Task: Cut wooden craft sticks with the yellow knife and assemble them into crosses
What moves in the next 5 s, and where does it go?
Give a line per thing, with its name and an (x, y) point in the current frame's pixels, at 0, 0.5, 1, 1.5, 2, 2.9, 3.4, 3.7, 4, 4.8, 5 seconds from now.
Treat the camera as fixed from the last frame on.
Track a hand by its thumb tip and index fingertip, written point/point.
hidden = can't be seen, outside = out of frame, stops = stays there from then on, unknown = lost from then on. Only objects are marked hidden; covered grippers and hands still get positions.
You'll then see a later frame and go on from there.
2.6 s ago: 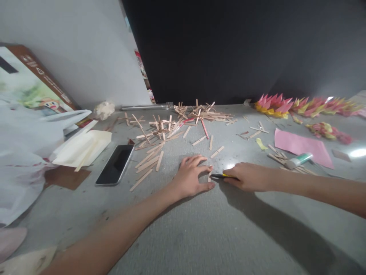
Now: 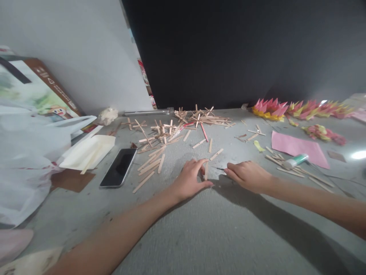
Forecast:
yellow utility knife: (226, 170) (216, 156) (216, 154) (212, 156) (211, 156) (210, 159) (210, 157) (210, 157) (210, 157) (217, 152) (215, 152)
notched wooden craft stick: (206, 171) (202, 154) (206, 155) (203, 156) (203, 155) (203, 157) (203, 156) (203, 156) (203, 156) (203, 156) (200, 155)
left hand: (213, 185)/(210, 163) (214, 162)/(200, 143) (216, 162)/(204, 150) (215, 162)/(202, 154) (214, 161)/(202, 153) (214, 161)/(204, 154) (213, 161)/(204, 153) (214, 160)/(204, 153) (214, 161)/(204, 153) (213, 160)/(204, 150) (212, 159)/(203, 159)
right hand: (225, 170)/(233, 176) (216, 157)/(209, 154) (215, 156)/(211, 158) (213, 157)/(210, 160) (212, 156)/(209, 159) (214, 157)/(212, 162) (213, 156)/(212, 160) (213, 156)/(212, 161) (213, 156)/(212, 161) (219, 152)/(215, 155) (217, 154)/(213, 155)

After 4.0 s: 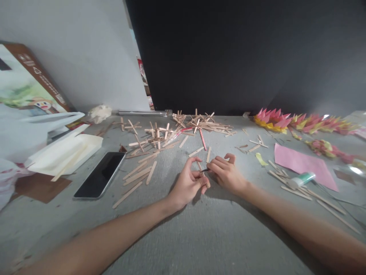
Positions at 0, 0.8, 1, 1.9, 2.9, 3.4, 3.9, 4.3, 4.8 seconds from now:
yellow utility knife: (208, 170) (218, 165) (216, 163) (226, 161) (251, 154) (250, 157) stops
notched wooden craft stick: (200, 168) (200, 167) (197, 167) (198, 165) (213, 174) (214, 175) (209, 169) (209, 168) (188, 152)
left hand: (212, 176)/(202, 164) (212, 175)/(201, 161) (210, 173)/(200, 172) (209, 172)/(194, 169) (217, 186)/(211, 184) (216, 187)/(211, 191) (212, 182)/(208, 187) (212, 179)/(207, 183) (199, 153)/(192, 154)
right hand: (212, 168)/(210, 173) (219, 164)/(214, 168) (217, 167)/(212, 168) (213, 165)/(210, 166) (216, 163)/(214, 162) (213, 164)/(213, 163) (212, 164)/(213, 163) (212, 159)/(209, 158) (197, 148)/(196, 149)

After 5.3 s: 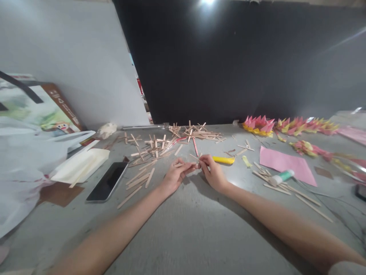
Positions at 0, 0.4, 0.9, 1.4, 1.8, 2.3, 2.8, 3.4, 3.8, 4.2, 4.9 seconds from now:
wooden craft stick: (194, 157) (193, 159) (194, 158) (194, 157) (193, 156) (189, 159) (186, 159) (193, 165) (196, 166) (196, 166) (194, 170)
wooden craft stick: hidden hidden hidden hidden hidden hidden (197, 165) (200, 154) (199, 156) (200, 152) (197, 154)
left hand: (192, 164)/(183, 166) (191, 163)/(183, 166) (193, 162)/(193, 169) (193, 162)/(195, 172) (192, 162)/(195, 170) (192, 162)/(191, 173) (190, 160)/(190, 169) (195, 166)/(196, 175) (197, 168)/(197, 177) (196, 167)/(194, 179) (194, 168)/(189, 180)
right hand: (201, 162)/(199, 162) (197, 166)/(196, 165) (200, 165)/(198, 163) (200, 166)/(198, 163) (199, 169)/(196, 163) (198, 173)/(191, 170) (201, 166)/(202, 167) (206, 157)/(205, 159) (206, 162)/(204, 161) (205, 158)/(203, 158) (203, 160)/(200, 158)

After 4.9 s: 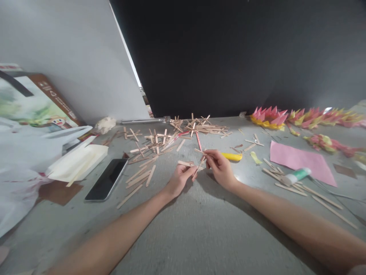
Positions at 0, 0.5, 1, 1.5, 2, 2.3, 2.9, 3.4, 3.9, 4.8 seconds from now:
notched wooden craft stick: (185, 163) (183, 161) (184, 161) (184, 160) (186, 161) (186, 160) (187, 160) (187, 159) (190, 160) (197, 171)
wooden craft stick: (201, 152) (199, 152) (201, 154) (201, 153) (202, 151) (202, 152) (202, 153) (201, 153) (199, 166) (200, 162)
left hand: (197, 166)/(192, 179) (195, 163)/(188, 174) (195, 164)/(187, 175) (194, 163)/(192, 172) (195, 162)/(192, 171) (195, 162)/(192, 172) (195, 162)/(197, 169) (195, 161)/(194, 169) (197, 163)/(194, 170) (196, 160)/(195, 163)
right hand: (207, 157)/(204, 155) (206, 157)/(205, 156) (207, 157)/(207, 158) (206, 158)/(204, 157) (206, 158)/(204, 155) (204, 160)/(204, 156) (205, 160)/(203, 157) (204, 161)/(202, 156) (201, 167)/(196, 159) (200, 168)/(198, 156)

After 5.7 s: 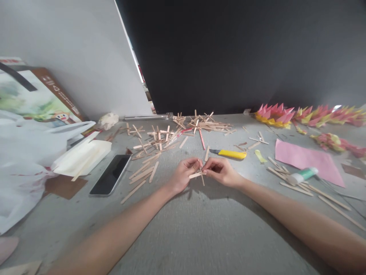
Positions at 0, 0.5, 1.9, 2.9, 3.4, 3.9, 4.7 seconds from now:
notched wooden craft stick: (202, 176) (202, 176) (200, 161) (199, 162) stops
wooden craft stick: (197, 174) (197, 173) (203, 160) (201, 161) stops
wooden craft stick: (201, 168) (201, 167) (205, 158) stops
left hand: (202, 162)/(201, 170) (202, 162)/(203, 168) (201, 159)/(206, 161) (201, 160)/(203, 164) stops
right hand: (202, 173)/(205, 174) (203, 172)/(202, 170) (204, 163)/(206, 166) (202, 164)/(204, 169) (202, 166)/(206, 172) stops

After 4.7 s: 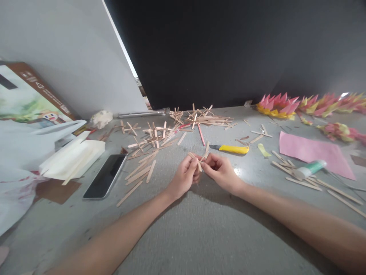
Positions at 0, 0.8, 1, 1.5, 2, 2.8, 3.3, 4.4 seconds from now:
notched wooden craft stick: (197, 162) (202, 169) (202, 168) (203, 169) (202, 169) (197, 166) (196, 157) (205, 160)
left hand: (199, 158)/(201, 164) (198, 164)/(205, 165) (199, 164)/(206, 160) (200, 164)/(208, 160) (200, 164)/(208, 160) (197, 157)/(200, 154) (200, 158)/(203, 155) (212, 174)/(205, 158)
right hand: (200, 163)/(207, 170) (203, 166)/(199, 164) (204, 166)/(200, 164) (203, 167)/(203, 169) (203, 168)/(204, 171) (202, 163)/(203, 160) (202, 160)/(203, 159) (208, 156)/(207, 158)

